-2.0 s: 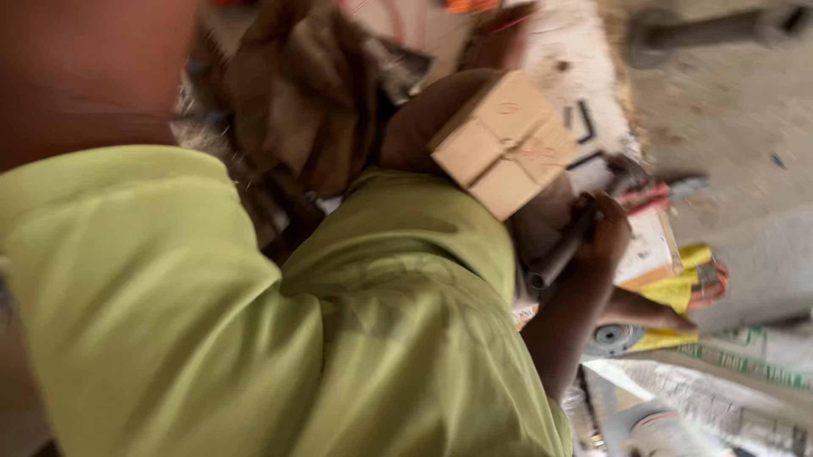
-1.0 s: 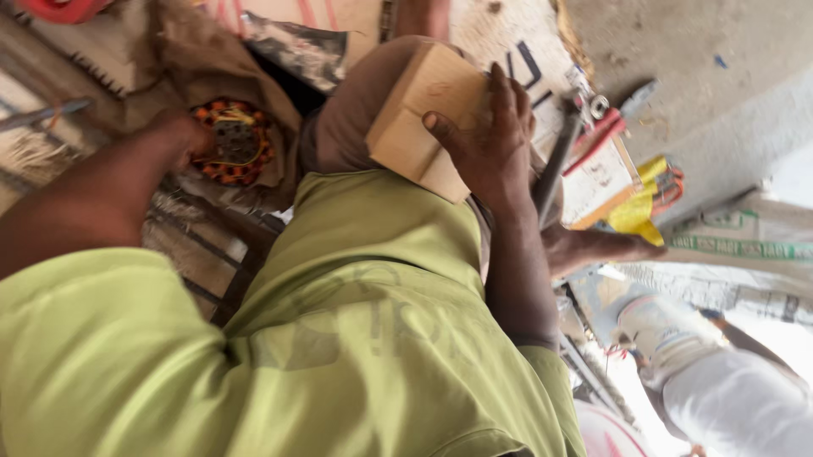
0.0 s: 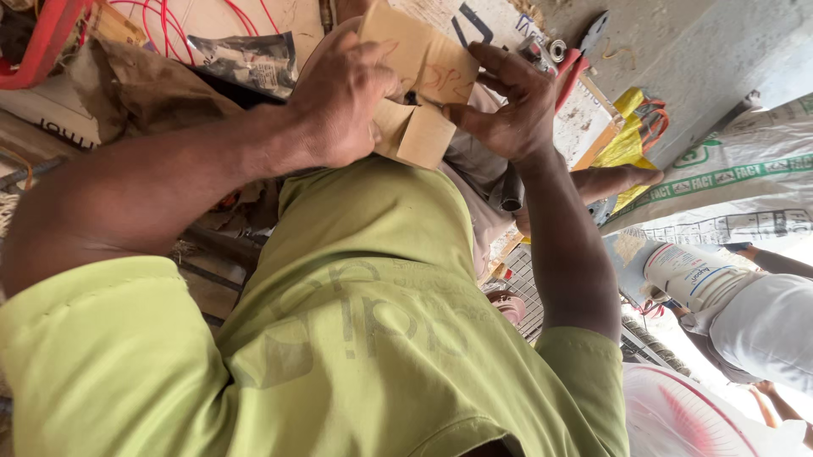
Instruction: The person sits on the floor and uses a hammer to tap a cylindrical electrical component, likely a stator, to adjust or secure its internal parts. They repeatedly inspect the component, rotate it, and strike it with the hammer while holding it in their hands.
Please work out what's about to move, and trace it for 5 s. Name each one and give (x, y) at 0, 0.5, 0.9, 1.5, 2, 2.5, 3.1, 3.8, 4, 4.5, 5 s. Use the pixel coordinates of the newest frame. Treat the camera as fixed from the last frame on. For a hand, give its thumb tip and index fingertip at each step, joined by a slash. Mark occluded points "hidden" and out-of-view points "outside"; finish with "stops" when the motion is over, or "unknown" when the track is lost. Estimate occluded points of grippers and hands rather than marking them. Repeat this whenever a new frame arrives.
small cardboard box: (413, 84) (410, 71) (409, 70) (562, 107) outside (352, 27) (646, 297) (595, 324) stops
newspaper wrapping sheet: hidden (406, 71) (387, 46) (408, 66) (426, 84) (400, 83) (371, 82) (349, 61) (348, 46) (369, 60) (388, 71)
left hand: (363, 116)/(379, 95) (370, 137)/(361, 103) (316, 22)/(337, 41) (554, 218)/(596, 61) outside outside (354, 122)/(360, 42) (276, 178)/(284, 139) (306, 144)/(281, 111) (299, 129)/(288, 106) (324, 59)/(363, 50)
right hand: (448, 110)/(474, 56) (501, 59)/(503, 31) (389, 84)/(402, 46) (635, 164)/(611, 91) (460, 91)/(449, 61) (453, 86)/(452, 70) (596, 304)/(595, 299) (594, 140)/(587, 123) (348, 73)/(376, 55) (435, 118)/(463, 87) (475, 121)/(495, 99)

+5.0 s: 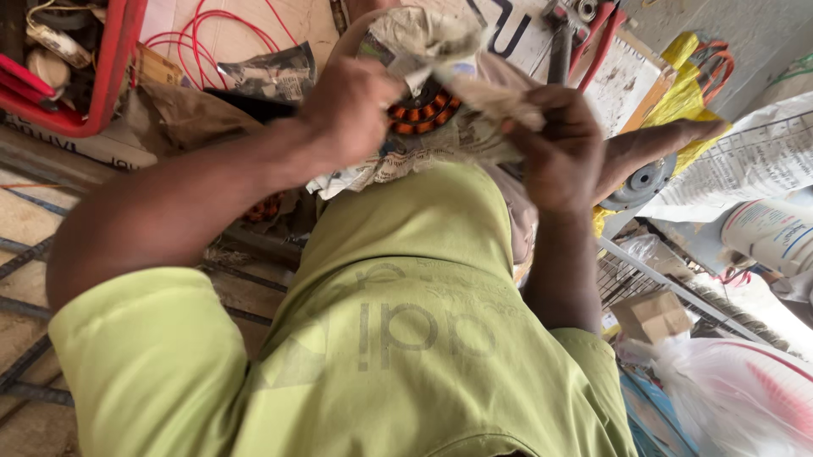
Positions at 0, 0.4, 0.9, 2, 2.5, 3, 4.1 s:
new stator with bright orange coils: (422, 104) (422, 104) hidden (432, 64) (357, 1) outside outside
newspaper wrapping sheet: (426, 95) (422, 95) (420, 84) (440, 114) outside outside outside
left hand: (368, 92)/(401, 78) (303, 82)/(288, 56) (440, 132)/(446, 115) (428, 134)/outside outside outside outside
right hand: (511, 125)/(529, 103) (549, 123)/(571, 100) (447, 115)/(466, 84) (523, 118)/(534, 115) (538, 85)/(543, 82) (750, 1)/outside (474, 45)/(468, 35)

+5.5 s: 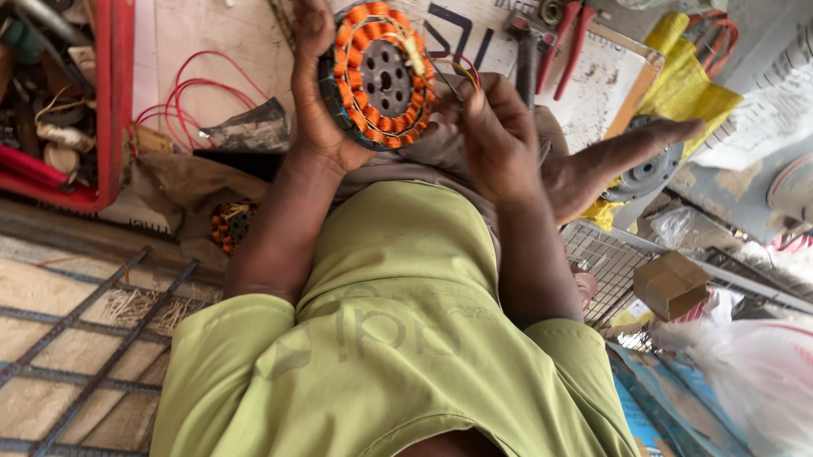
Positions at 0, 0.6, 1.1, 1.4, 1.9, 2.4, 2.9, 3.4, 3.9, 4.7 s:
new stator with bright orange coils: (381, 77) (365, 79) (366, 75) (372, 73) (386, 77) (412, 74) (387, 80) (393, 61) outside outside
metal motor shaft: (282, 25) (282, 25) (282, 25) (282, 25) (282, 25) (282, 25) (282, 25) (282, 25) (282, 25) outside
left hand: (317, 24)/(376, 1) (284, 29)/(381, 21) (286, 29)/(385, 22) (293, 28)/(390, 20) (321, 27)/(421, 39) (365, 24)/(433, 30) (322, 33)/(412, 40) (315, 20)/(424, 24) (58, 33)/outside outside
right hand: (460, 106)/(451, 97) (515, 121)/(517, 110) (544, 118)/(537, 102) (547, 123)/(549, 110) (595, 100)/(593, 88) (616, 121)/(621, 109) (604, 130)/(611, 118) (643, 111)/(654, 107) (287, 25)/(286, 5) outside

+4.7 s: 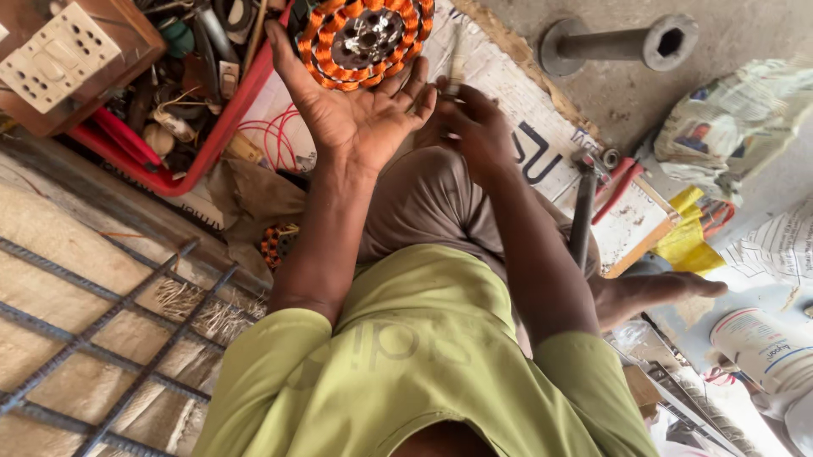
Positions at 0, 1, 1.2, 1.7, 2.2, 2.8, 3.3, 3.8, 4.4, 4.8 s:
new stator with bright orange coils: (367, 34) (501, 116) (523, 138) (551, 171) (563, 198) (563, 247) (547, 243) (544, 237) (523, 212) (530, 224)
metal motor shaft: (455, 61) (511, 191) (524, 203) (542, 209) (566, 168) (579, 234) (550, 252) (517, 202) (496, 212) (502, 204)
left hand: (273, 46)/(375, 24) (423, 123)/(492, 90) (440, 124)/(529, 106) (452, 162)/(560, 142) (469, 177)/(532, 196) (517, 375)/(559, 222) (515, 343)/(571, 213) (527, 355)/(564, 244) (480, 234)/(509, 198) (499, 249)/(522, 207)
right hand: (444, 98)/(441, 80) (510, 204)/(518, 170) (530, 204)/(545, 166) (532, 221)/(529, 197) (550, 222)/(532, 205) (572, 235)/(578, 184) (533, 236)/(559, 189) (514, 239)/(542, 215) (515, 244)/(526, 216) (527, 244)/(536, 219)

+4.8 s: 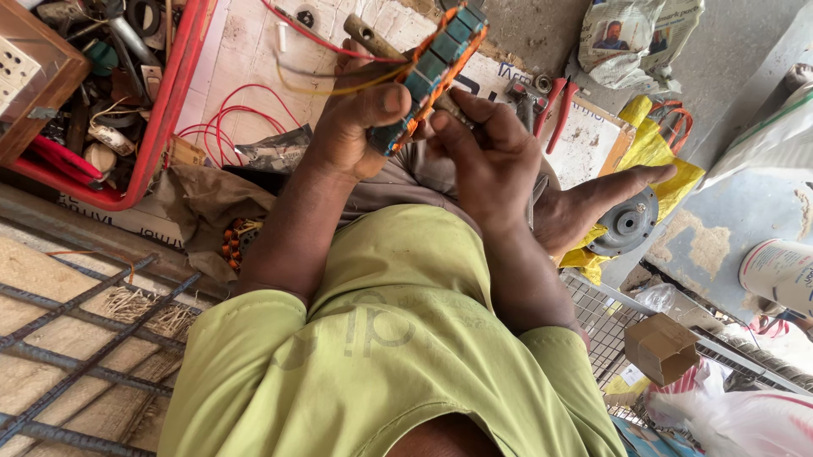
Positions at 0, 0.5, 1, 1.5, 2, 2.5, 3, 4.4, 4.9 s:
new stator with bright orange coils: (431, 79) (428, 75) (455, 93) (477, 153) (483, 164) (463, 104) (460, 91) (515, 21) outside
metal motor shaft: (391, 56) (390, 57) (401, 58) (478, 127) (491, 142) (425, 62) (439, 82) (518, 26) outside
left hand: (399, 100)/(427, 77) (393, 106)/(415, 78) (422, 152)/(462, 64) (458, 252)/(481, 145) (469, 253)/(490, 154) (449, 125)/(471, 101) (443, 108)/(464, 86) outside outside
right hand: (446, 119)/(452, 97) (458, 118)/(450, 109) (460, 137)/(457, 139) (503, 145)/(510, 92) (506, 136)/(505, 105) (462, 144)/(460, 130) (584, 119)/(574, 78) (534, 50)/outside outside

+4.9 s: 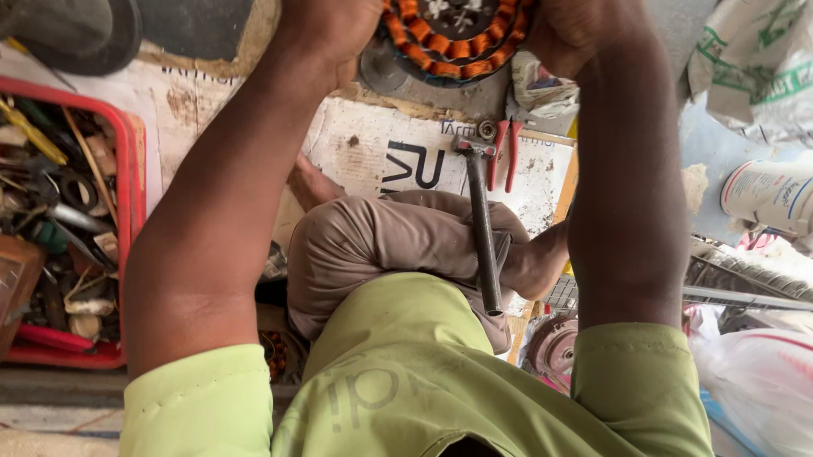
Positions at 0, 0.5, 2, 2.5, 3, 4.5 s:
hammer with dark handle: (481, 222) (481, 222) (496, 151) (472, 157) (492, 161) (483, 234)
new stator with bright orange coils: (457, 19) (454, 42) hidden hidden outside outside
metal motor shaft: (460, 10) (450, 27) hidden hidden hidden outside
left hand: outside (418, 22)/(400, 14) unknown
right hand: (493, 44)/(496, 25) (473, 13)/(469, 4) (483, 115)/(517, 51) (468, 90)/(500, 25) (511, 70)/(524, 8) (459, 184)/(456, 180)

